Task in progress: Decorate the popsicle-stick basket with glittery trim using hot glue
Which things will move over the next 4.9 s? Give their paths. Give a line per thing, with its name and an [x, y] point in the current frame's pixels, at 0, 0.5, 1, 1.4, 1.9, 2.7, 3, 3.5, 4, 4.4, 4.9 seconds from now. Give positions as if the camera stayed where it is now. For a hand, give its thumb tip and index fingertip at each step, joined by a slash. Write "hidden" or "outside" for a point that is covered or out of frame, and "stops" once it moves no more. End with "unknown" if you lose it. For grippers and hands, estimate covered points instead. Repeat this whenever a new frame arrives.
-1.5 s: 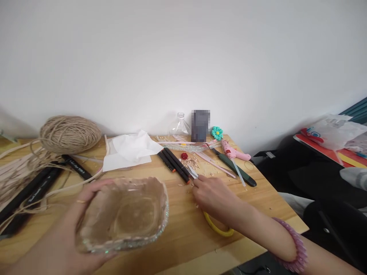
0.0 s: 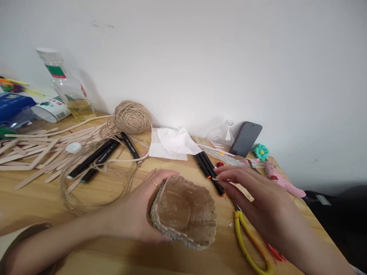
thin wooden sliver: [220, 180] [217, 182] [212, 173] [211, 181] [194, 187] [206, 196] [208, 188] [188, 189] [187, 185] [190, 186] [186, 185]
left hand: [172, 239]/[179, 176] [170, 236]/[176, 175] [169, 235]/[175, 175] [170, 234]/[177, 175] [171, 236]/[178, 178] [171, 236]/[179, 178] [171, 234]/[178, 178] [172, 234]/[179, 178] [170, 232]/[179, 177] stops
right hand: [227, 181]/[221, 185] [223, 176]/[220, 163] [212, 180]/[212, 173] [212, 179]/[214, 183] [215, 196]/[201, 193] [216, 194]/[221, 201] [224, 195]/[207, 187] [203, 198]/[195, 199] [195, 193]/[193, 198] [198, 192]/[195, 195] [197, 194]/[190, 192]

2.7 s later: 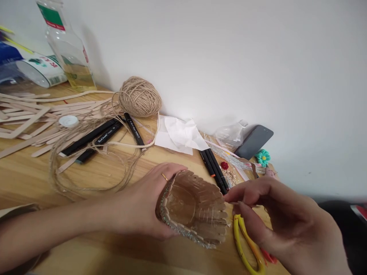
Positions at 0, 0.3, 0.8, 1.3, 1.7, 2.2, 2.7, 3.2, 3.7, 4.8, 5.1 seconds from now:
thin wooden sliver: [226, 201] [228, 192] [202, 189] [199, 184] [202, 185] [199, 184] [205, 182] [208, 185] [212, 184] [192, 179] [201, 183]
left hand: [178, 235]/[189, 175] [177, 233]/[189, 174] [178, 233]/[190, 175] [175, 231]/[190, 174] [176, 229]/[190, 175] [175, 228]/[189, 174] [176, 229]/[189, 173] [175, 227]/[189, 176] [176, 226]/[190, 177] [176, 229]/[189, 177] [177, 231]/[190, 177]
right hand: [237, 200]/[246, 210] [245, 202]/[229, 192] [220, 202]/[210, 201] [209, 195]/[205, 199] [212, 193]/[207, 196] [213, 196]/[203, 192] [216, 197]/[208, 198] [219, 196]/[212, 201] [225, 195]/[218, 202] [206, 192]/[197, 188] [216, 195]/[209, 201]

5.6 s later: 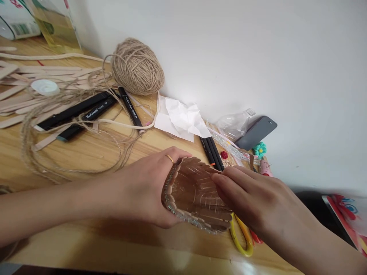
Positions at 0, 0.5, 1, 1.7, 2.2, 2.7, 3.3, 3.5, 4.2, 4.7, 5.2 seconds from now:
thin wooden sliver: [212, 171] [218, 175] [230, 159] [203, 163] [202, 161] [201, 162] [233, 152] [225, 148] [201, 136] [198, 142] [194, 148]
left hand: [179, 218]/[193, 164] [180, 215]/[195, 165] [183, 217]/[192, 162] [183, 216]/[192, 161] [183, 217]/[191, 162] [181, 213]/[192, 161] [179, 213]/[196, 153] [179, 211]/[194, 150] [178, 200]/[190, 147] [180, 202]/[188, 150] [175, 199]/[188, 151]
right hand: [230, 181]/[218, 188] [233, 184]/[231, 200] [246, 165]/[231, 164] [208, 170]/[205, 171] [196, 180]/[202, 166] [202, 166]/[203, 170] [236, 153]/[228, 153] [206, 171]/[209, 163] [197, 162]/[196, 149] [194, 154]/[190, 151] [196, 149]/[197, 160]

